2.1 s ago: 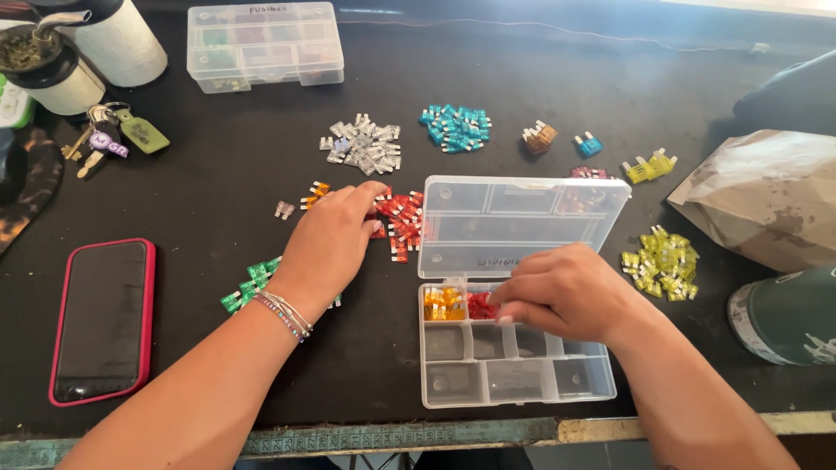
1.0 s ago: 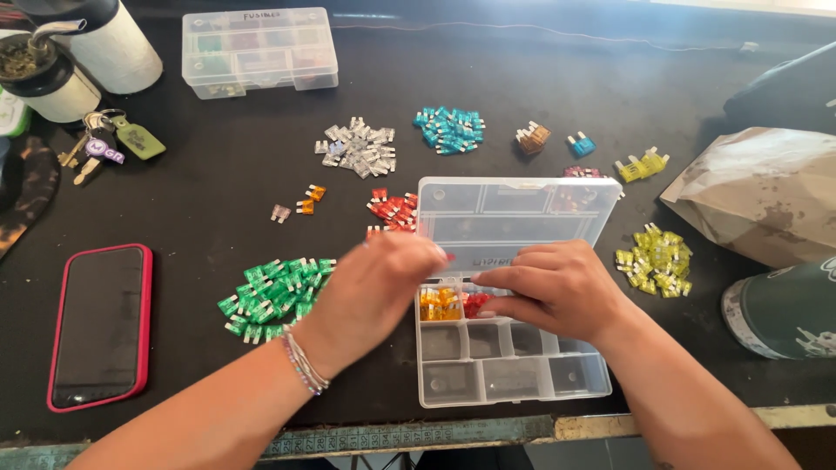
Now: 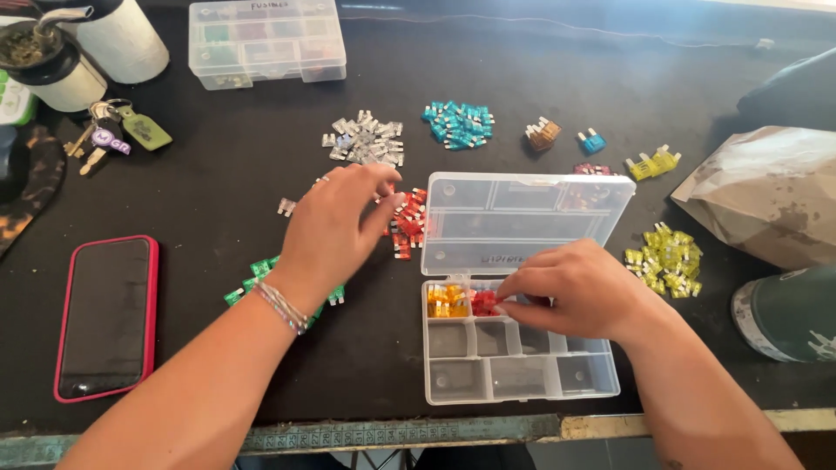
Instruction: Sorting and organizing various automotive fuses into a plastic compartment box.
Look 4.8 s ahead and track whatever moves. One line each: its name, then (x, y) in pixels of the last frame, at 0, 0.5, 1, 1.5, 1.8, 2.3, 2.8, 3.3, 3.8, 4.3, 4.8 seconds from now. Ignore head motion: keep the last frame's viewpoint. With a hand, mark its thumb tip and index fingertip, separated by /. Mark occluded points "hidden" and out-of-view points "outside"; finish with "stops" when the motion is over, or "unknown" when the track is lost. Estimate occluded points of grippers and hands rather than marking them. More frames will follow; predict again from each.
red blade fuse: (381, 228) (381, 228) (386, 200) (465, 239) (474, 263) (486, 294) hidden hidden hidden hidden hidden
red blade fuse: hidden hidden hidden hidden hidden hidden (408, 228) (409, 226) (406, 222) (408, 213) (444, 241)
left hand: (394, 201)/(398, 182) (383, 244)/(386, 216) (379, 202)/(388, 193) (442, 268)/(466, 244) (465, 305)/(500, 290) (420, 234)/(435, 207) (402, 245)/(407, 222) (404, 235)/(407, 228) (401, 231)/(405, 230) (403, 218)/(408, 215) (438, 246)/(445, 231)
right hand: (501, 300)/(502, 298) (504, 290)/(497, 286) (504, 285)/(499, 285) (494, 285)/(487, 271) (489, 301)/(487, 293) (498, 287)/(492, 284) (500, 284)/(494, 281) (499, 284)/(491, 282) (499, 295)/(501, 294) (495, 297)/(485, 291) (495, 284)/(488, 275)

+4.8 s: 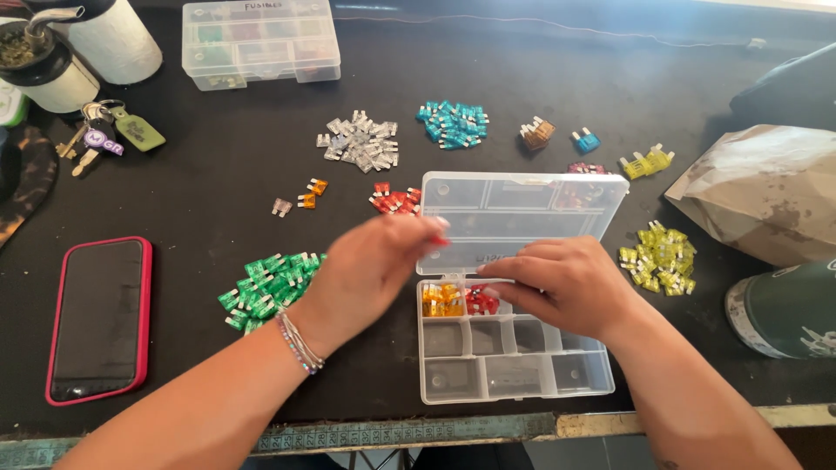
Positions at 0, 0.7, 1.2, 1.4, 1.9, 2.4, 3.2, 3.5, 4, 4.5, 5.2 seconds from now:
red blade fuse: (439, 240) (476, 295) (476, 297) (478, 293) hidden hidden hidden hidden hidden hidden hidden
red blade fuse: hidden hidden hidden hidden hidden hidden (395, 215) (392, 210) (429, 213) (469, 279) (479, 295)
left hand: (433, 246)/(440, 231) (473, 299)/(488, 284) (464, 289)/(483, 280) (466, 284)/(476, 266) (423, 231)/(422, 196) (382, 226)/(385, 187) (389, 218)/(394, 213) (386, 218)/(397, 200) (411, 231)/(427, 215) (447, 288)/(466, 284) (438, 255)/(444, 243)
right hand: (491, 284)/(483, 274) (485, 300)/(484, 295) (490, 297)/(489, 300) (496, 294)/(496, 292) (504, 294)/(504, 294) (504, 292)/(505, 292) (493, 306)/(498, 291) (493, 306)/(496, 291) (490, 297)/(494, 281) (486, 282)/(477, 270) (492, 287)/(487, 286)

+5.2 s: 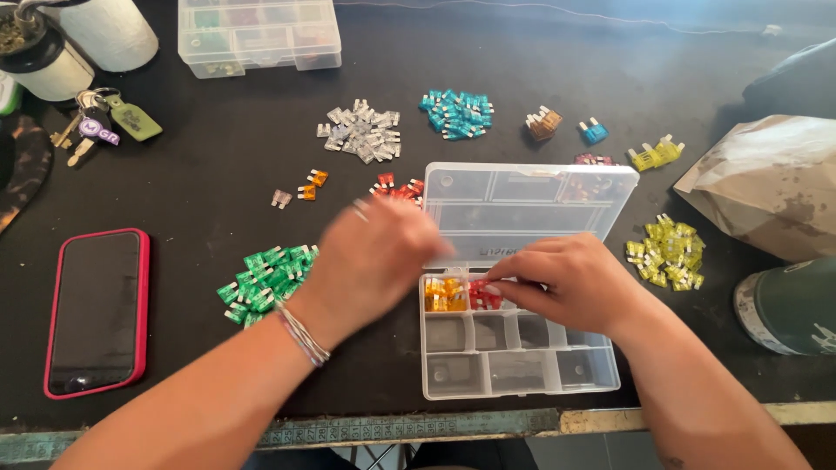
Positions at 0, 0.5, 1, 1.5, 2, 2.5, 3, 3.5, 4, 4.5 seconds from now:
red blade fuse: (385, 179) (385, 179) (386, 203) (387, 208) (386, 205) (384, 203) (374, 157) (430, 220) (486, 284) (489, 292)
left hand: (440, 248)/(446, 235) (383, 206)/(380, 170) (380, 214)/(383, 203) (381, 217)/(385, 207) (382, 217)/(391, 200) (375, 219)/(396, 194) (384, 185)/(389, 175) (470, 304)/(493, 312) (454, 295)/(477, 295) (459, 302)/(480, 308)

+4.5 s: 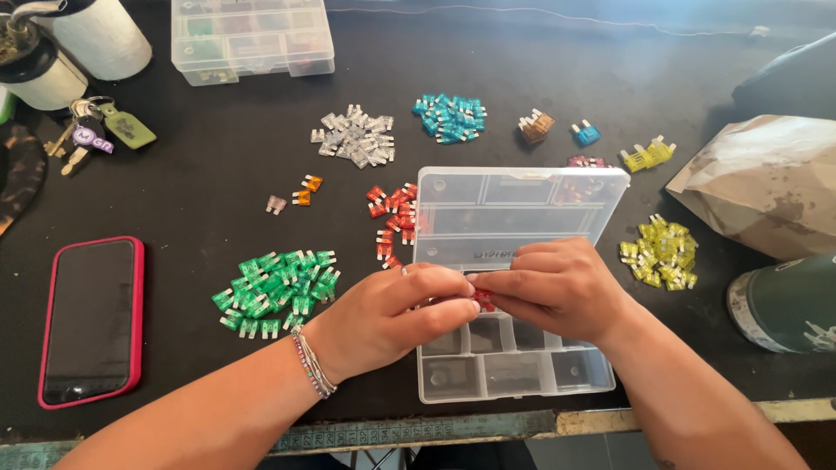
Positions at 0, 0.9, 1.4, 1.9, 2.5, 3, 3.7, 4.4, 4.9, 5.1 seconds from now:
red blade fuse: hidden hidden (382, 203) (379, 190) (449, 265) hidden hidden hidden hidden hidden
left hand: (452, 306)/(473, 312) (370, 188)/(365, 147) (374, 211)/(385, 181) (380, 200)/(386, 174) (392, 205)/(393, 194) (459, 287)/(450, 265) (443, 277)/(431, 285) (420, 286)/(472, 260) (453, 302)/(503, 280) (440, 289)/(492, 272)
right hand: (486, 289)/(476, 286) (494, 277)/(497, 279) (491, 284)/(495, 281) (490, 284)/(491, 283) (484, 281)/(481, 272) (478, 278)/(478, 265) (472, 283)/(476, 270) (477, 283)/(468, 270) (481, 288)/(480, 280) (483, 282)/(503, 287)

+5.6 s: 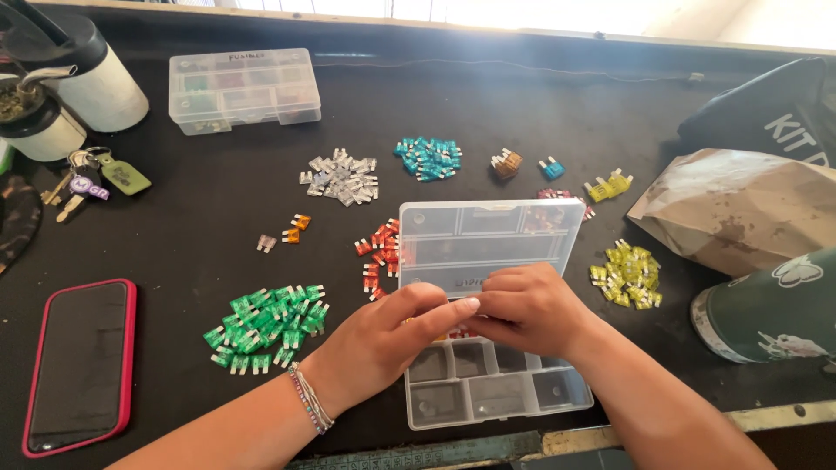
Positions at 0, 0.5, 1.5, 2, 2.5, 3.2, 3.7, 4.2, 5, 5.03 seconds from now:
red blade fuse: hidden hidden (385, 231) (390, 227) (382, 216) (461, 312) (461, 311) hidden hidden hidden
left hand: (440, 323)/(469, 306) (373, 228)/(373, 203) (368, 260)/(384, 237) (362, 256)/(378, 230) (374, 230)/(369, 208) (451, 314)/(462, 303) (432, 290)/(440, 266) (373, 243)/(371, 217) (369, 289)/(361, 274) (368, 286)/(361, 273)
right hand: (462, 315)/(488, 318) (479, 313)/(480, 313) (482, 335)/(481, 321) (488, 327)/(481, 306) (483, 311)/(481, 293) (466, 313)/(468, 311) (469, 308)/(472, 306) (484, 306)/(479, 305) (474, 314)/(474, 311) (475, 314)/(474, 311)

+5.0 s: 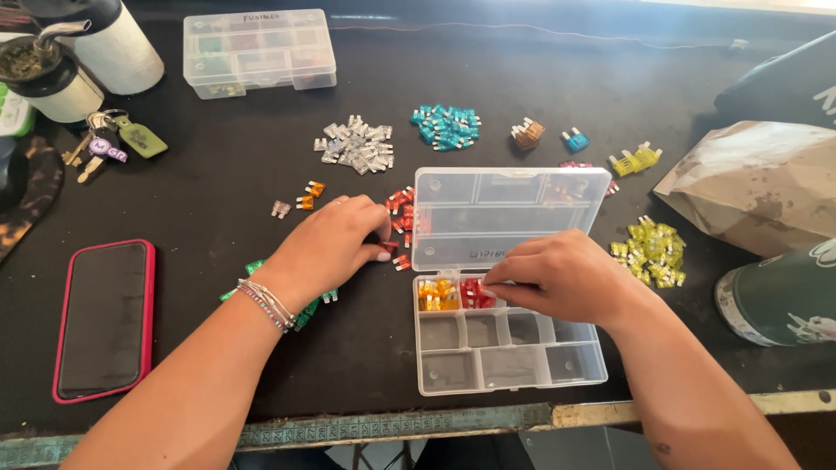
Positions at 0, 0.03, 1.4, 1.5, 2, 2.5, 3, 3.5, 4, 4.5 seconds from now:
red blade fuse: (389, 247) (388, 244) (431, 227) (440, 239) (470, 281) (474, 288) hidden hidden hidden hidden
red blade fuse: hidden hidden hidden hidden hidden hidden hidden (391, 248) (408, 198) (476, 290)
left hand: (383, 259)/(375, 244) (382, 256)/(376, 243) (411, 240)/(425, 233) (422, 252)/(438, 242) (445, 278)/(468, 275) (418, 236)/(414, 213) (395, 277)/(391, 253) (386, 247)/(382, 248) (393, 205)/(399, 204) (455, 280)/(463, 290)
right hand: (489, 286)/(489, 283) (490, 286)/(489, 284) (490, 274)/(489, 271) (488, 273)/(486, 267) (481, 281)/(472, 271) (484, 285)/(481, 284) (483, 293)/(480, 291) (487, 285)/(481, 285) (484, 284)/(483, 277) (475, 293)/(472, 283)

